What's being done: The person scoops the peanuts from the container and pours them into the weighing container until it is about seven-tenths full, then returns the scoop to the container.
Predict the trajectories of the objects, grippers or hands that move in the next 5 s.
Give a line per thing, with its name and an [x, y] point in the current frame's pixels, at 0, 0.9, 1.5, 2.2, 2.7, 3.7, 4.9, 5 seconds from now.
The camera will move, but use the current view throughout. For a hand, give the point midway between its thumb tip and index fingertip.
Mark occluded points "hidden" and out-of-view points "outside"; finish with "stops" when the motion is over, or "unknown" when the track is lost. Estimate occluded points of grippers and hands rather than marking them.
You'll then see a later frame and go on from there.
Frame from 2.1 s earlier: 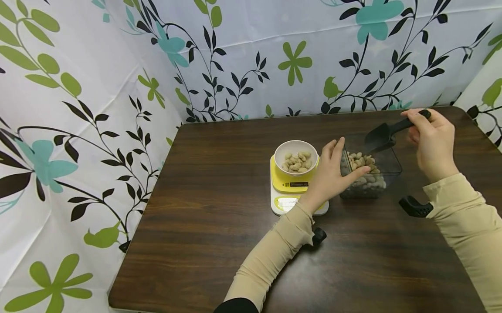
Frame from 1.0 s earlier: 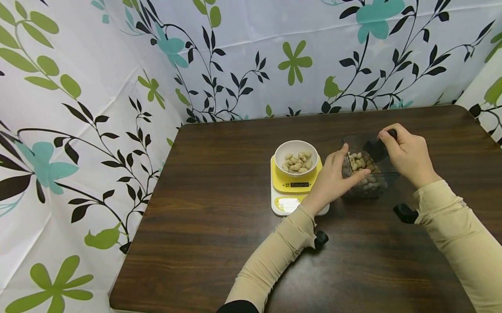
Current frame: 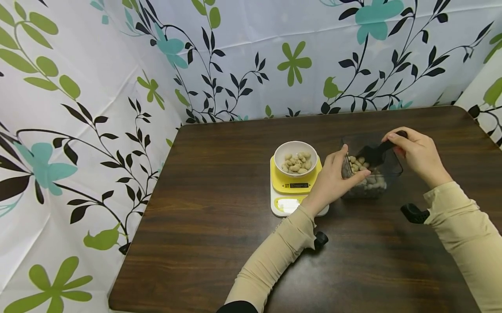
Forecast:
right hand: [382, 137] [383, 140] [385, 139] [383, 140] [385, 139] [396, 139] [407, 140] [408, 140]

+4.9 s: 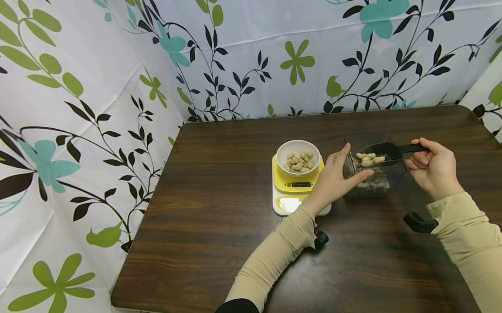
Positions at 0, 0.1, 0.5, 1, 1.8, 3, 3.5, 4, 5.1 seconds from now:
black plastic scoop: [390, 152] [391, 151] [393, 146] [384, 133] [331, 135] [330, 138] [330, 139] [336, 132] [384, 145]
scoopful of peanuts: [369, 159] [369, 158] [370, 153] [361, 140] [312, 142] hidden hidden hidden hidden
left hand: [355, 157] [354, 157] [351, 155] [340, 144] [290, 146] unknown
right hand: [411, 140] [412, 139] [414, 134] [408, 121] [351, 119] [343, 123] [344, 123] [357, 115] [384, 125]

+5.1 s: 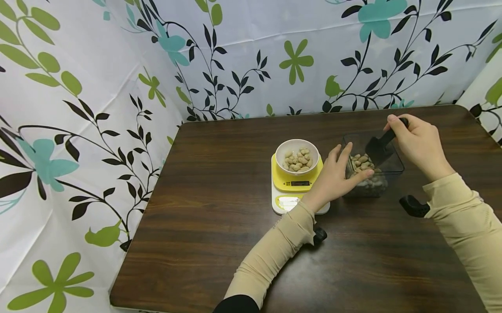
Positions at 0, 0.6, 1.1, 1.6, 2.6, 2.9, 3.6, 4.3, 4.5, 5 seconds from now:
black plastic scoop: [382, 144] [382, 151] [379, 154] [371, 153] [371, 154] [373, 157] [379, 152] [387, 155] stops
scoopful of peanuts: hidden hidden hidden hidden hidden [357, 167] [360, 162] [363, 161] stops
right hand: [382, 125] [392, 130] [391, 136] [375, 136] [378, 136] [378, 140] [396, 133] [408, 142] [410, 143] [412, 141]

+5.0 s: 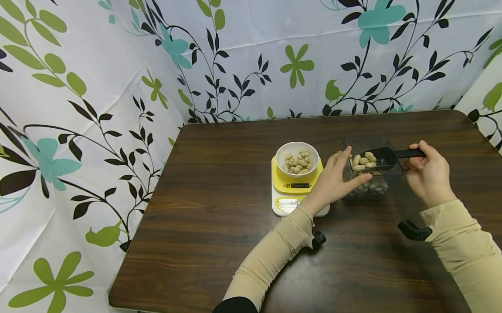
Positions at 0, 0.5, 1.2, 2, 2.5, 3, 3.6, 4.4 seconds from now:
black plastic scoop: [389, 156] [391, 144] [351, 125] [325, 137] [322, 141] [326, 141] [339, 127] [385, 149]
scoopful of peanuts: [364, 161] [365, 150] [327, 131] [307, 144] [303, 154] hidden hidden hidden
left hand: [355, 160] [347, 151] [306, 143] [289, 158] [288, 159] [288, 160] [295, 146] [350, 154]
right hand: [411, 144] [415, 131] [374, 111] [343, 121] [333, 125] [340, 124] [360, 110] [393, 127]

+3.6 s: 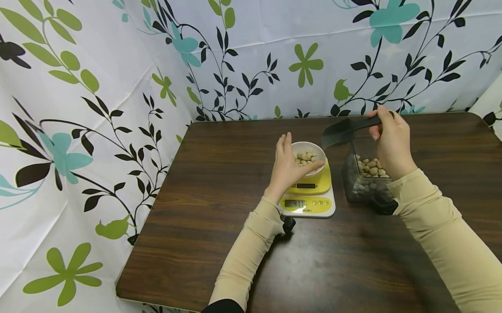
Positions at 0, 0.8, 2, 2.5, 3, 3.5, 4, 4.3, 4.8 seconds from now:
black plastic scoop: [347, 128] [394, 151] [386, 163] [384, 160] [382, 161] [382, 161] [390, 164] [394, 164] [396, 163]
left hand: [302, 146] [358, 155] [360, 159] stops
right hand: [369, 110] [403, 128] [387, 147] [392, 144] [392, 143] [397, 147] [410, 149] [418, 150] [419, 153]

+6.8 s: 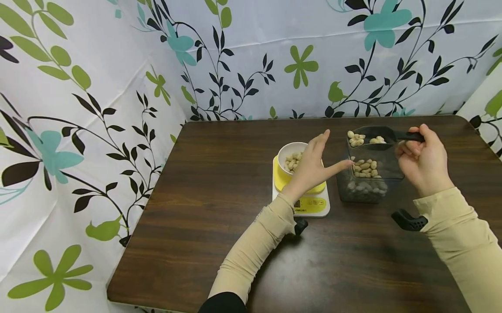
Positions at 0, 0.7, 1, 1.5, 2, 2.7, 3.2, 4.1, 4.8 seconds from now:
black plastic scoop: [385, 136] [343, 132] [338, 132] [328, 136] [324, 139] [326, 141] [328, 135] [386, 142] [378, 162]
scoopful of peanuts: [362, 139] [322, 135] [319, 137] [311, 142] [308, 148] hidden hidden hidden hidden
left hand: [335, 145] [290, 153] [290, 156] [290, 159] [289, 160] [289, 160] [290, 153] [354, 156] [354, 160]
right hand: [412, 127] [367, 119] [361, 121] [349, 121] [341, 120] [343, 121] [348, 117] [402, 126] [380, 146]

